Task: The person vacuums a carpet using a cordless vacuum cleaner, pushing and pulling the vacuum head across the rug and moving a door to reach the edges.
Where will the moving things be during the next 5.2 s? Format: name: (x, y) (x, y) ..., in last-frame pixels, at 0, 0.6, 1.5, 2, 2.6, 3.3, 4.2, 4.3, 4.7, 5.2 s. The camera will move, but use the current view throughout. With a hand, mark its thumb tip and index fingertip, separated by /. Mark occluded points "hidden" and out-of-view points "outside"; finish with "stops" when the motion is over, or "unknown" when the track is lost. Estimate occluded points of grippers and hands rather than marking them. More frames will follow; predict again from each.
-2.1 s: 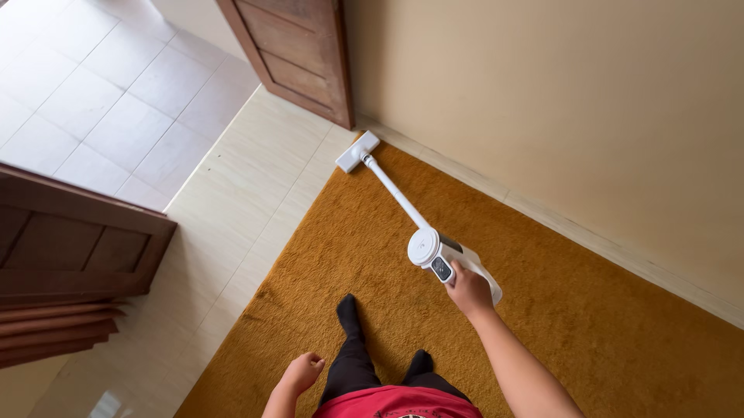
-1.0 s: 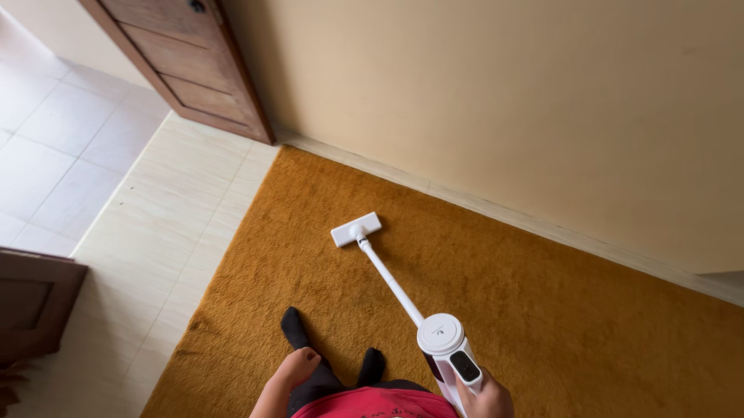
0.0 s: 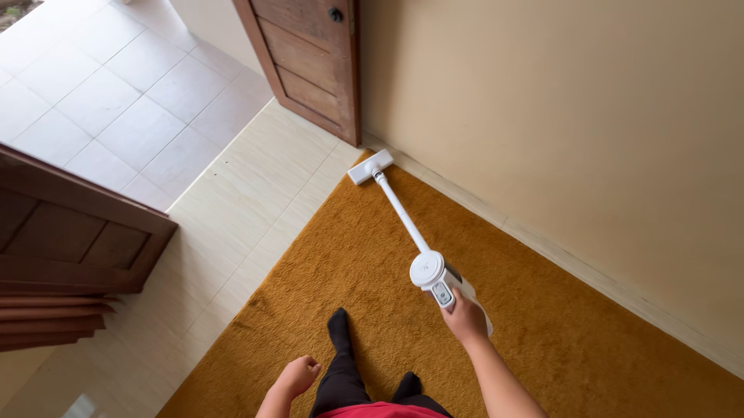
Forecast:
white cordless stick vacuum: (428, 267) (517, 360) (442, 278) (364, 227) (323, 235) (341, 183) (365, 160) (364, 165) (347, 185) (295, 240)
left hand: (323, 364)/(317, 363) (388, 365)/(382, 367) (353, 344)/(349, 346) (342, 302)/(341, 283) (318, 278)/(316, 272) (333, 217)/(330, 217) (358, 192)/(353, 194) (356, 197)/(351, 199) (337, 217)/(337, 218) (270, 273)/(267, 273)
right hand: (442, 304)/(451, 292) (548, 412)/(553, 397) (449, 317)/(455, 317) (349, 263)/(357, 263) (327, 283)/(328, 278) (379, 303)/(383, 296) (406, 266)/(408, 260) (405, 270)/(408, 264) (399, 286)/(402, 278) (394, 302)/(396, 294)

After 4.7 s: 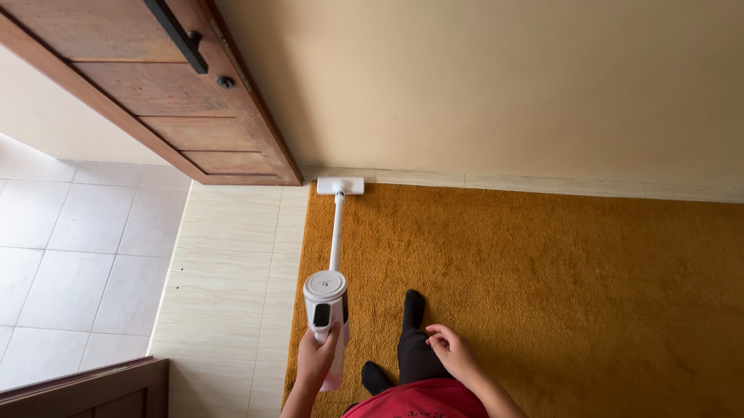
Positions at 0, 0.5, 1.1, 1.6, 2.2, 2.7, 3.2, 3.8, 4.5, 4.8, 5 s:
white cordless stick vacuum: (325, 284) (307, 366) (352, 295) (375, 248) (363, 271) (334, 362) (357, 354) (427, 306) outside outside outside
left hand: (338, 325)/(336, 322) outside (358, 340)/(351, 343) (386, 289)/(381, 291) (369, 311)/(366, 313) outside/(326, 408) (358, 406)/(351, 402) (447, 350)/(442, 351) outside outside outside
right hand: (431, 341)/(428, 329) (436, 360)/(432, 348) (453, 359)/(450, 347) (467, 338)/(465, 330) (465, 332)/(464, 327) (456, 369)/(455, 361) (466, 384)/(466, 372) (495, 387)/(489, 372) outside outside outside

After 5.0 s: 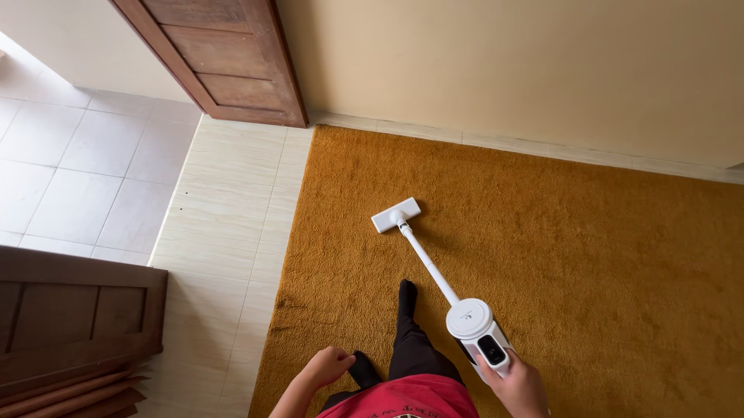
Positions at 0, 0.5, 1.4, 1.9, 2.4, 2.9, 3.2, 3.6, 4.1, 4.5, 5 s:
white cordless stick vacuum: (468, 317) (431, 249) (414, 210) (457, 324) (432, 336) (400, 271) (443, 277) (513, 286) (454, 262) (403, 246) (458, 267)
left hand: (355, 359)/(346, 365) (349, 343)/(346, 351) (368, 332)/(364, 338) (341, 382)/(340, 388) outside outside (403, 381)/(400, 386) (441, 344)/(435, 347) (420, 365)/(416, 367) (389, 381)/(386, 383) (407, 361)/(403, 364)
right hand: (481, 361)/(490, 362) (446, 283)/(454, 283) (432, 234)/(439, 233) (481, 367)/(488, 360) (456, 377)/(465, 372) (421, 302)/(425, 290) (473, 305)/(476, 291) (555, 315)/(555, 307) (482, 287)/(486, 282) (423, 270)/(429, 268) (491, 290)/(492, 280)

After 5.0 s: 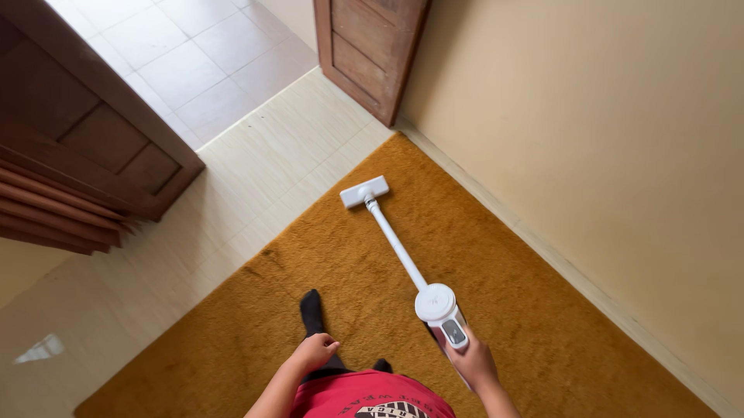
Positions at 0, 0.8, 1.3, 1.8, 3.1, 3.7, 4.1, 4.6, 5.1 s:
white cordless stick vacuum: (435, 302) (432, 309) (368, 268) (301, 245) (348, 243) (235, 205) (212, 187) (231, 211) (242, 227)
left hand: (338, 344)/(334, 344) (337, 352)/(333, 352) (285, 332)/(284, 334) (243, 335)/(243, 338) (315, 314)/(316, 317) (220, 335)/(223, 338) (214, 329)/(216, 333) (208, 321)/(211, 324) (213, 303)/(219, 300)
right hand: (448, 341)/(454, 334) (459, 348)/(462, 336) (395, 297)/(398, 289) (323, 272)/(332, 268) (374, 267)/(382, 260) (246, 234)/(261, 229) (221, 215)/(235, 212) (242, 241)/(254, 232) (252, 257)/(267, 249)

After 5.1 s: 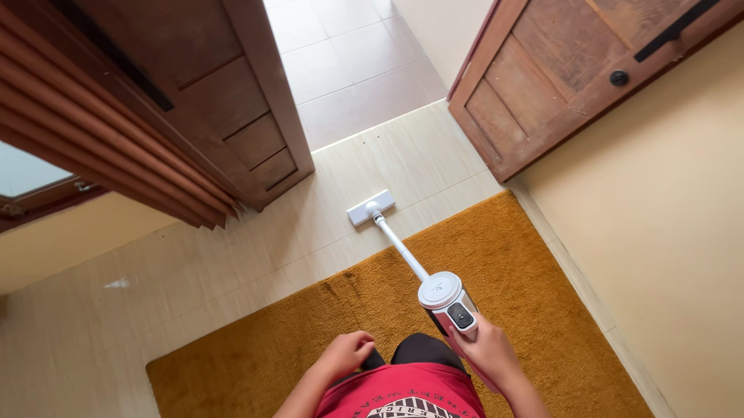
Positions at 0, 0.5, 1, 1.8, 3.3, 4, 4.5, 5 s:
white cordless stick vacuum: (439, 289) (430, 250) (431, 203) (437, 251) (525, 300) (487, 210) (475, 246) (508, 332)
left hand: (372, 345)/(372, 340) (453, 287)/(455, 288) (461, 239)/(461, 239) (469, 284)/(463, 285) (562, 333)/(549, 338) (520, 232)/(511, 243) (506, 269)/(502, 280) (542, 366)/(537, 379)
right hand: (451, 329)/(461, 322) (450, 298)/(450, 277) (471, 246)/(459, 220) (571, 271)/(563, 247) (629, 306)/(614, 284) (629, 253)/(618, 238) (638, 278)/(625, 261) (647, 322)/(630, 304)

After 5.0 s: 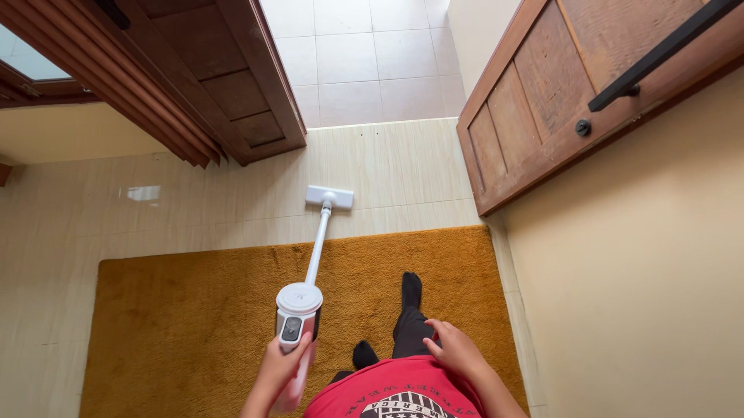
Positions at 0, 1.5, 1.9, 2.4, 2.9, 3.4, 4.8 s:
white cordless stick vacuum: (300, 298) (358, 208) (353, 228) (329, 304) (329, 313) (382, 260) (455, 282)
left hand: (309, 335)/(305, 346) (371, 235)/(367, 246) (365, 256)/(360, 268) (334, 344)/(329, 350) (331, 350)/(320, 357) (389, 298)/(378, 297) (391, 340)/(382, 349)
right hand: (425, 341)/(428, 323) (458, 297)/(460, 285) (455, 307)/(457, 292) (447, 354)/(451, 336) (443, 355)/(446, 337) (455, 339)/(457, 323) (461, 331)/(470, 320)

